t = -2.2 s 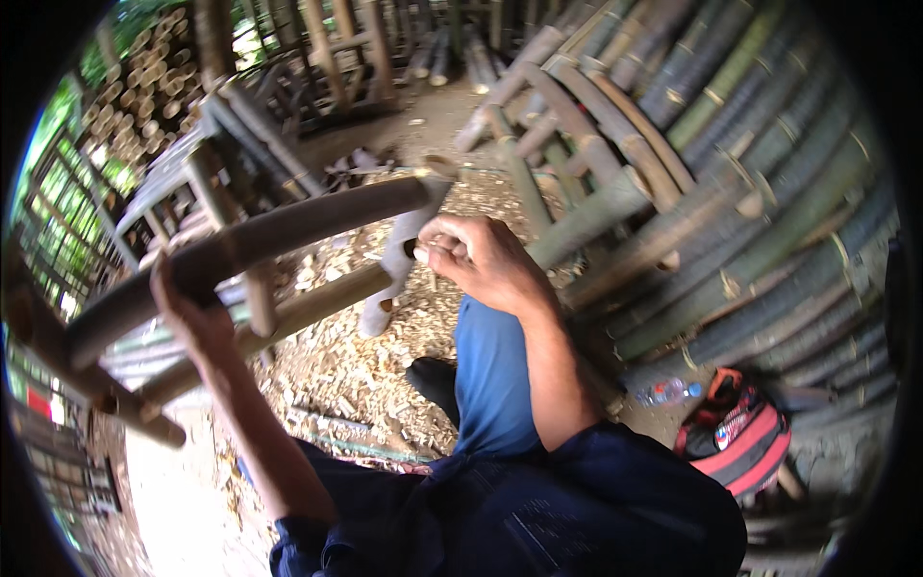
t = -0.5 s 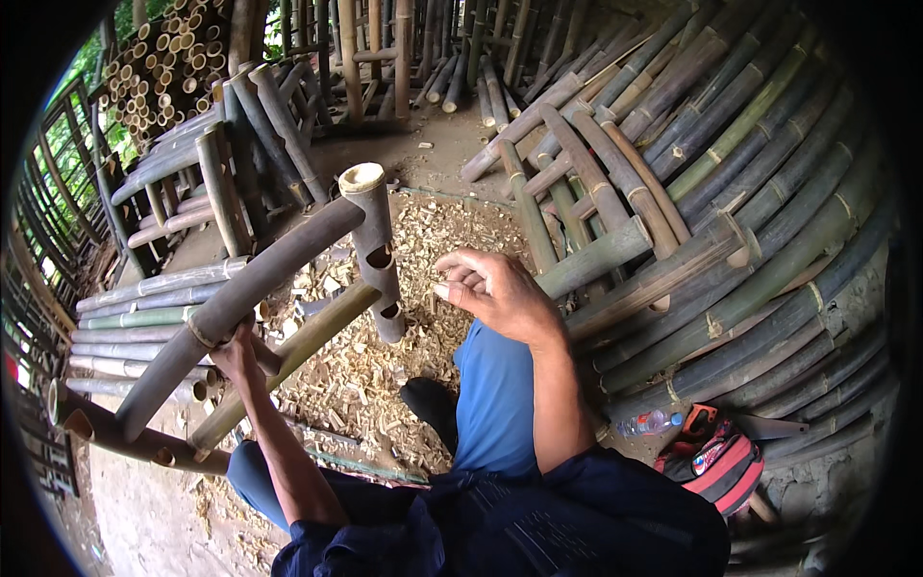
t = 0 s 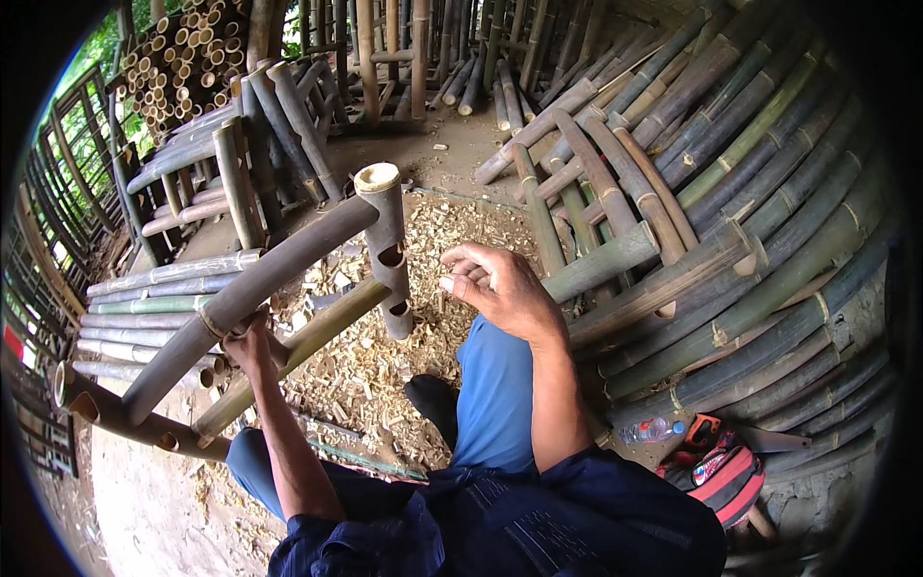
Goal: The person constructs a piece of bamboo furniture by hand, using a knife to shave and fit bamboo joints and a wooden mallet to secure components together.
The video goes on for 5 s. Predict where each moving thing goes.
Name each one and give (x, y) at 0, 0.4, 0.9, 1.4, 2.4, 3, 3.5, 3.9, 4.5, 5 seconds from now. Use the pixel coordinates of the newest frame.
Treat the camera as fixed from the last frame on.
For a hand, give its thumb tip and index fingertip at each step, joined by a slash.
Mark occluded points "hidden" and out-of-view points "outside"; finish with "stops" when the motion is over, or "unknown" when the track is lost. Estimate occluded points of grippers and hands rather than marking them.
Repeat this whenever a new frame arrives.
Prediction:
bamboo frame with green post and green lower rail: (562, 177) (562, 177) (562, 177) (562, 177) (559, 189) (562, 185) (569, 176) (525, 168) (498, 168) (511, 163)
left hand: (262, 306)/(253, 305) (272, 311)/(258, 306) (267, 312)/(257, 309) (267, 316)/(257, 312) (285, 313)/(275, 309) (289, 318)/(276, 309) (278, 325)/(271, 321) (275, 325)/(269, 323) (282, 327)/(276, 325) (285, 333)/(277, 327)
right hand: (450, 284)/(453, 265) (462, 285)/(464, 267) (467, 259)/(476, 234) (633, 240)/(663, 237) (641, 230)/(664, 228) (640, 230)/(660, 226) (637, 224)/(650, 223) (557, 207)/(580, 187) (513, 159)/(545, 146) (534, 192)/(556, 155)

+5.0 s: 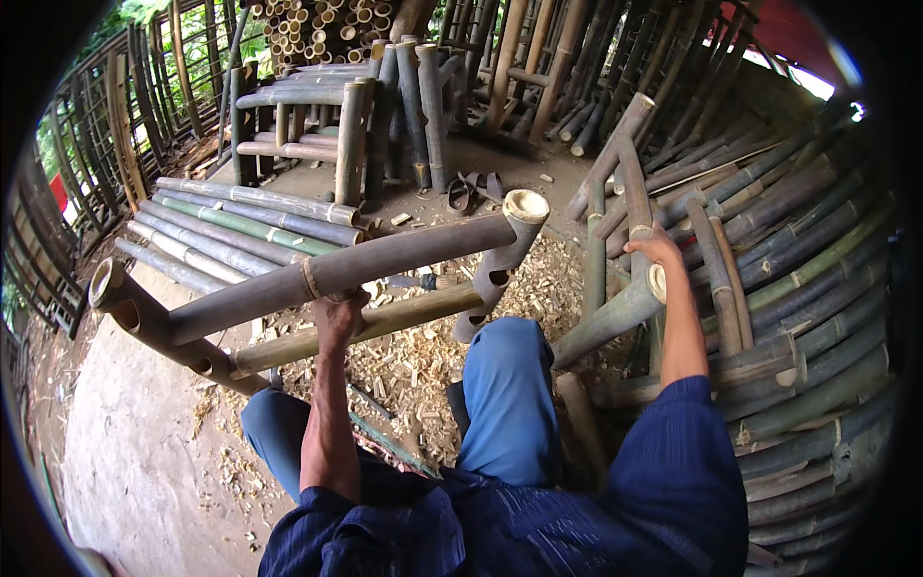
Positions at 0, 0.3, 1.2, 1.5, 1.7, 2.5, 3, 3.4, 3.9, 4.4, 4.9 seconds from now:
bamboo frame with dark top rail and olive lower rail: (335, 303) (334, 304) (334, 302) (325, 307) (330, 304) (218, 284) (246, 194) (321, 118) (231, 128) (121, 234) (103, 255)
bamboo frame with green post and green lower rail: (614, 215) (589, 206) (520, 190) (520, 190) (527, 182) (527, 198) (535, 195) (549, 210) (496, 184) (452, 179) (432, 173)
left hand: (361, 295)/(355, 286) (364, 299)/(356, 293) (371, 295)/(364, 291) (360, 298)/(353, 289) (353, 291)/(347, 282) (235, 274)/(217, 263) (277, 196)/(257, 168) (357, 121)/(344, 90) (262, 126)/(242, 106) (145, 216)/(128, 205) (123, 247)/(100, 220)
right hand: (626, 248)/(653, 221) (625, 273)/(649, 226) (566, 238)/(572, 211) (591, 276)/(605, 231) (594, 251)/(608, 229) (542, 250)/(563, 227) (556, 252)/(577, 223) (633, 138)/(661, 95) (517, 166)/(492, 182) (449, 145)/(434, 155) (436, 140)/(445, 132)

